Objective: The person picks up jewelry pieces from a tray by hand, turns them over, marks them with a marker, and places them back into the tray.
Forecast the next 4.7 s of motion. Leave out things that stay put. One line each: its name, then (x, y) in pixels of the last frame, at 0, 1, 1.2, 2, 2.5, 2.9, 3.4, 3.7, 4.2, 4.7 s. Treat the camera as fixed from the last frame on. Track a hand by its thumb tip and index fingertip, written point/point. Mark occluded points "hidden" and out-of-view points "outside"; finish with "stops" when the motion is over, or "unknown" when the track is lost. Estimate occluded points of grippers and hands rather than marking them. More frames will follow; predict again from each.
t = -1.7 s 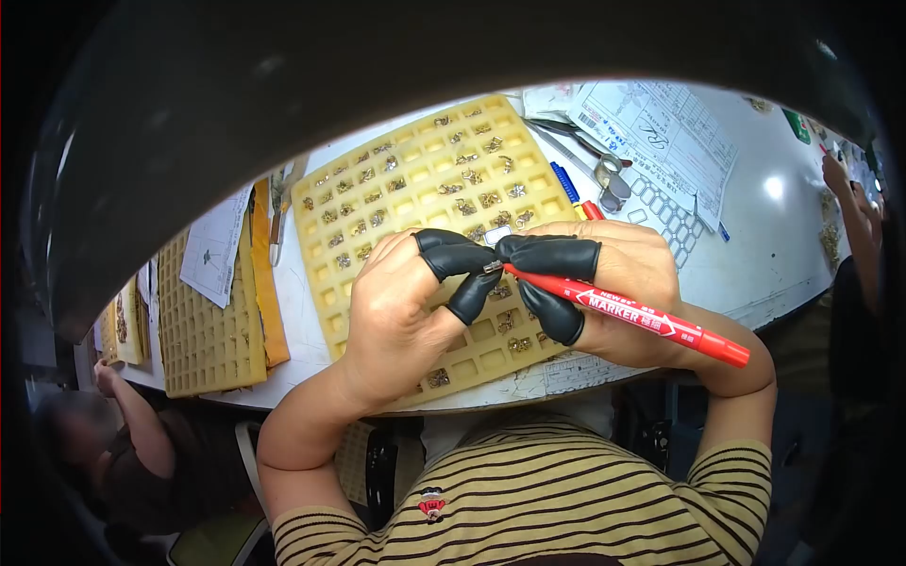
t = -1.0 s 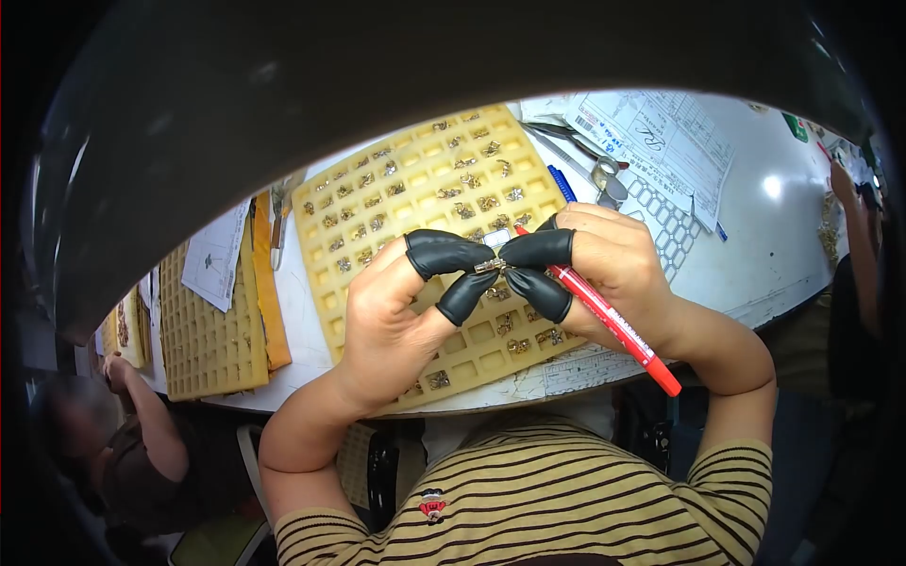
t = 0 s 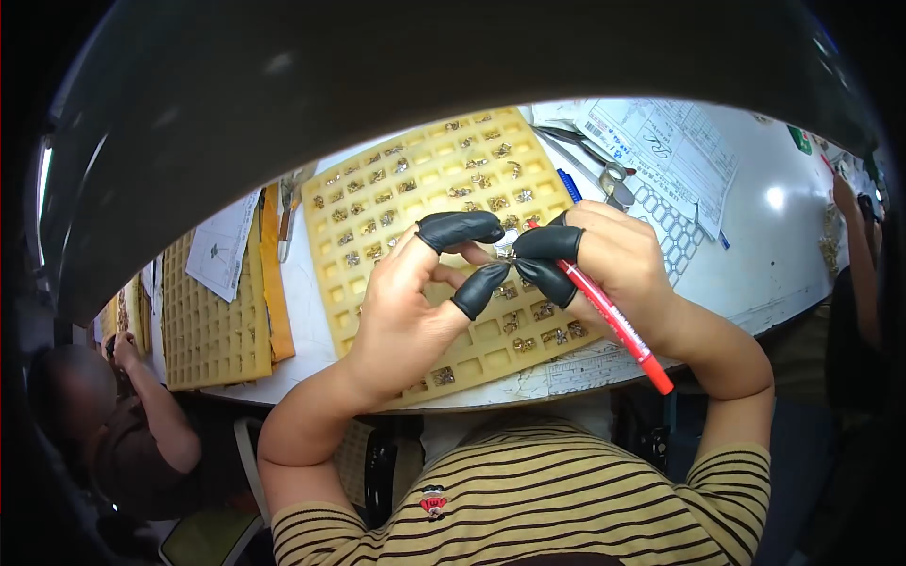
red marker pen: (602, 304) (592, 290) (597, 285) (602, 287) (615, 275) (622, 259) (619, 261) (616, 274) (617, 286) (614, 282)
small metal star jewelry piece: (505, 256) (505, 259) (511, 259) (512, 264) (510, 269) (511, 262) (510, 263) (514, 273) (508, 258) (508, 258)
left hand: (491, 278)/(494, 239) (484, 276)/(500, 276) (483, 275)/(498, 272) (489, 292)/(493, 267) (495, 294)/(499, 272) (486, 280)/(494, 269) (486, 281)/(492, 267) (487, 279)/(492, 266) (489, 285)/(503, 283) (486, 281)/(499, 278)
right hand: (546, 279)/(542, 257) (548, 282)/(505, 238) (539, 284)/(514, 239) (539, 275)/(518, 242) (532, 272)/(521, 259) (537, 256)/(522, 248) (540, 256)/(523, 244) (533, 272)/(520, 257) (544, 268)/(536, 245) unknown

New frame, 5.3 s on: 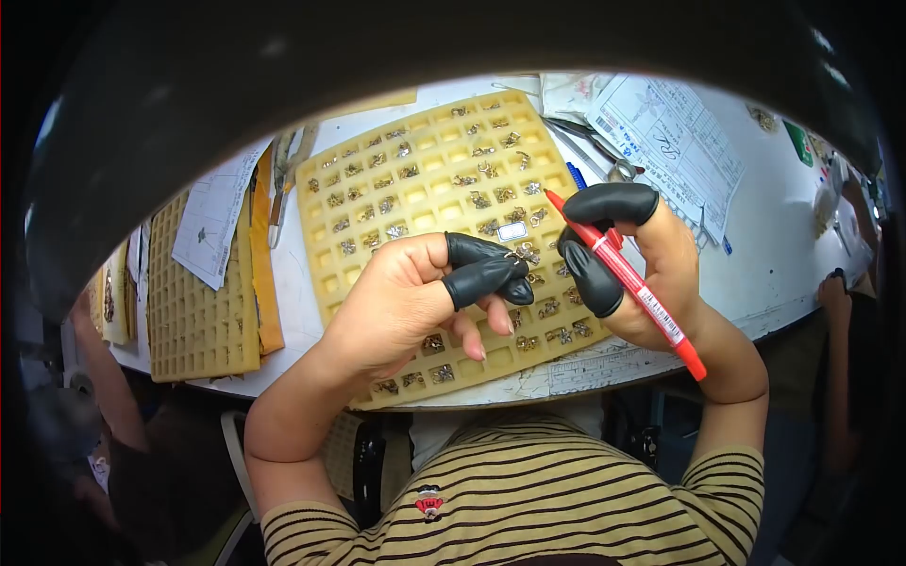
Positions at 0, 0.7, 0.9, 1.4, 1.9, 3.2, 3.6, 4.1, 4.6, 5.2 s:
red marker pen: (627, 280) (645, 307) (641, 306) (653, 304) (601, 269) (605, 278) (648, 205) (637, 215) (622, 212) (600, 258)
small metal star jewelry piece: (517, 258) (518, 261) (518, 261) (519, 259) (526, 259) (517, 251) (440, 156) hidden hidden hidden
right hand: (576, 260)/(570, 208) (562, 293)/(560, 264) (561, 296)/(557, 261) (570, 289)/(565, 265) (543, 279)/(524, 244) (548, 270)/(547, 239) (593, 188)/(584, 163) (597, 200)/(585, 175) (588, 204)/(577, 179) (573, 259)/(575, 223)

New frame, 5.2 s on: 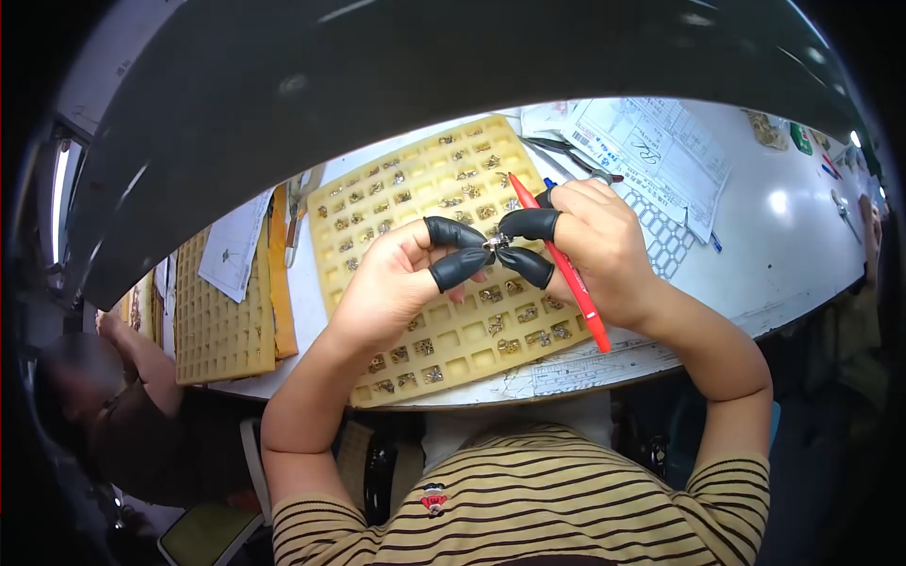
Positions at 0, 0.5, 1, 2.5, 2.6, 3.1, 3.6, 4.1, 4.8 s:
red marker pen: (562, 260) (562, 271) (561, 274) (574, 233) (574, 235) (569, 241) (573, 264) (576, 245) (580, 248)
left hand: (474, 259)/(476, 246) (469, 266)/(477, 254) (469, 270)/(479, 261) (377, 200)/(378, 189) (370, 207)/(372, 198) (380, 215)/(381, 201) (476, 280)/(478, 243) (477, 277)/(486, 243) (477, 288)/(486, 258)
right hand: (539, 264)/(534, 231) (527, 275)/(515, 238) (523, 282)/(509, 240) (546, 225)/(532, 203) (546, 227)/(531, 204) (537, 236)/(524, 212) (515, 266)/(509, 245) (519, 252)/(502, 252) (519, 255)/(507, 255)

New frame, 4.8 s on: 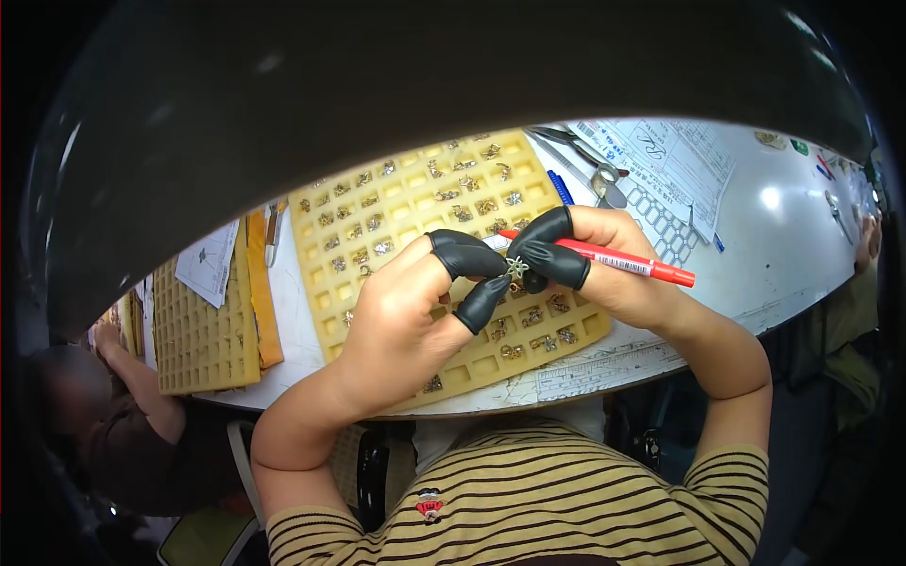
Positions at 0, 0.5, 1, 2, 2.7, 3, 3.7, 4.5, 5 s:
red marker pen: (597, 255) (598, 256) (600, 258) (597, 273) (587, 283) (588, 279) (579, 285) (636, 284) (630, 298)
small metal star jewelry piece: (515, 267) (510, 262) (506, 255) (509, 261) (510, 261) (510, 258) (508, 264) (497, 264) (497, 266)
left hand: (483, 295)/(495, 265) (483, 290)/(487, 264) (481, 287)/(486, 263) (491, 291)/(492, 250) (488, 275)/(494, 267) (486, 277)/(488, 271) (489, 284)/(487, 268) (485, 289)/(484, 274) (484, 290)/(483, 277)
right hand: (532, 261)/(516, 259) (534, 269)/(513, 257) (535, 274)/(512, 258) (532, 283)/(516, 256) (560, 283)/(541, 250) (547, 278)/(521, 247) (529, 283)/(512, 249) (535, 298)/(535, 260) (539, 300)/(527, 260)

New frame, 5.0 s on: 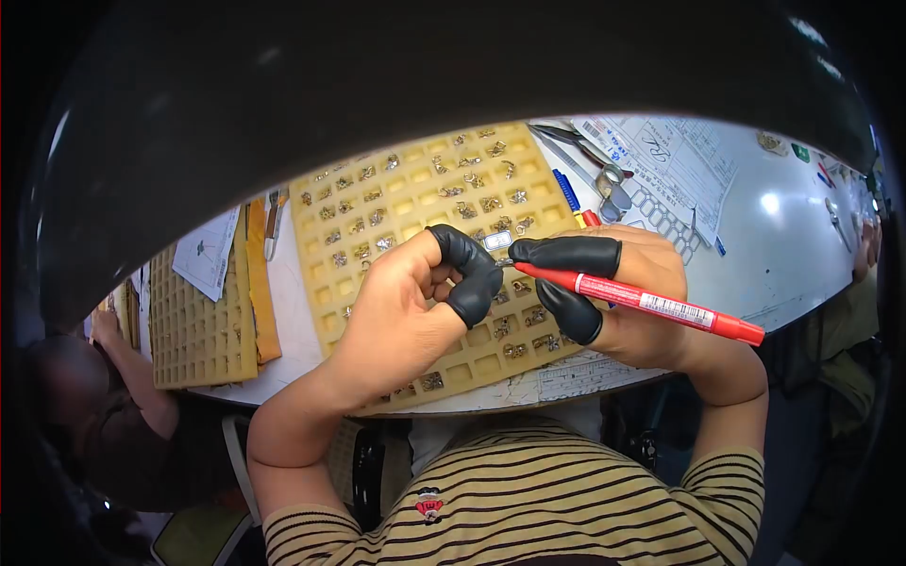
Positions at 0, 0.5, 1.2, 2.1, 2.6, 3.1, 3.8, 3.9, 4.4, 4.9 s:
red marker pen: (637, 299) (638, 294) (602, 298) (603, 297) (603, 300) (602, 305) (598, 303) (597, 303) (644, 296) (638, 299)
left hand: (490, 288)/(489, 274) (492, 284)/(491, 268) (494, 292)/(492, 271) (489, 272)/(492, 270) (487, 273)/(489, 260) (498, 283)/(503, 248) (489, 282)/(498, 249) stops
right hand: (546, 298)/(536, 258) (554, 281)/(540, 247) (537, 286)/(527, 250) (542, 285)/(534, 247) (546, 291)/(534, 250) (555, 293)/(539, 255) (553, 288)/(541, 251) (552, 285)/(539, 248) (546, 282)/(546, 249) (537, 291)/(543, 261)

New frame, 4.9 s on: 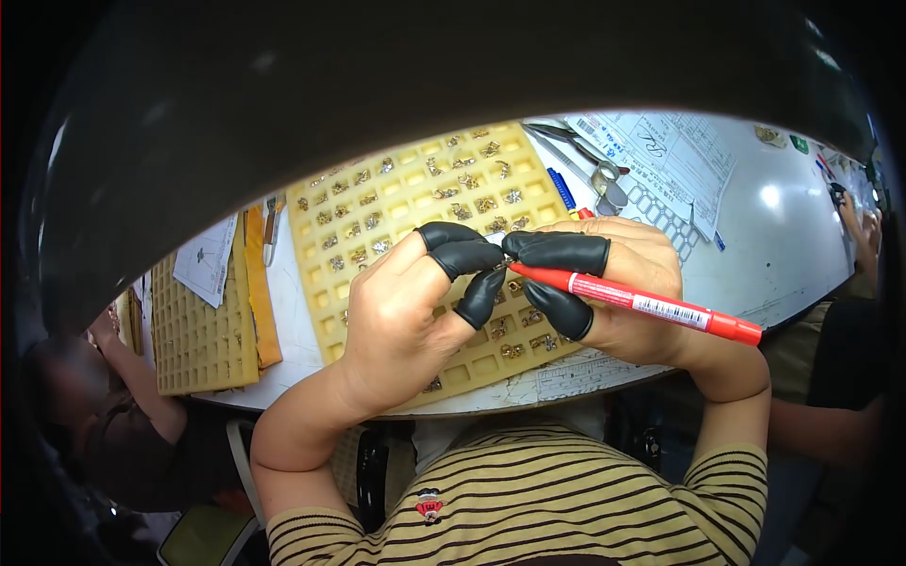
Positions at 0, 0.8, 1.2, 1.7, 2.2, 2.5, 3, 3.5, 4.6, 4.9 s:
red marker pen: (633, 297) (606, 309) (622, 306) (638, 302) (639, 300) (633, 299) (614, 306) (623, 293) (607, 290) (584, 307)
right hand: (530, 292)/(535, 262) (542, 281)/(535, 253) (552, 275)/(547, 237) (535, 294)/(541, 265) (536, 296)/(538, 263) (535, 293)/(536, 260) (547, 285)/(532, 251) (558, 267)/(556, 213) (560, 265)/(540, 230) (553, 282)/(539, 258)

